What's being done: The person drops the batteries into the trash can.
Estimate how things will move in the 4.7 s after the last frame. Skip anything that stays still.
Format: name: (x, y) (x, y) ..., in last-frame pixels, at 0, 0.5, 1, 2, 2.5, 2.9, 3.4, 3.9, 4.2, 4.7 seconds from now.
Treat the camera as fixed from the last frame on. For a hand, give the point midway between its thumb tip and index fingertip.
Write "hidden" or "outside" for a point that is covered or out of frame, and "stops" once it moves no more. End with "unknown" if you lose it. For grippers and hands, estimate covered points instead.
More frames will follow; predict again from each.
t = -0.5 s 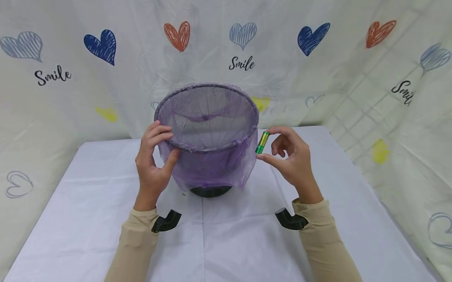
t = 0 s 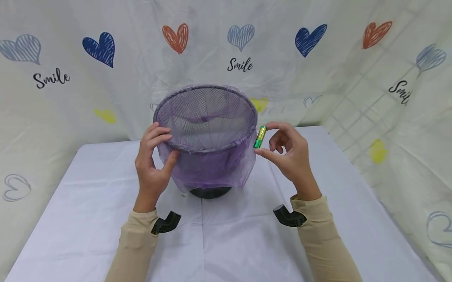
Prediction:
green and yellow battery: (260, 137) (259, 129) (255, 124) (249, 119) hidden hidden hidden hidden hidden hidden
right hand: (268, 139) (267, 132) (264, 127) (256, 120) (256, 121) (257, 122) (260, 125) (264, 131) (264, 135) unknown

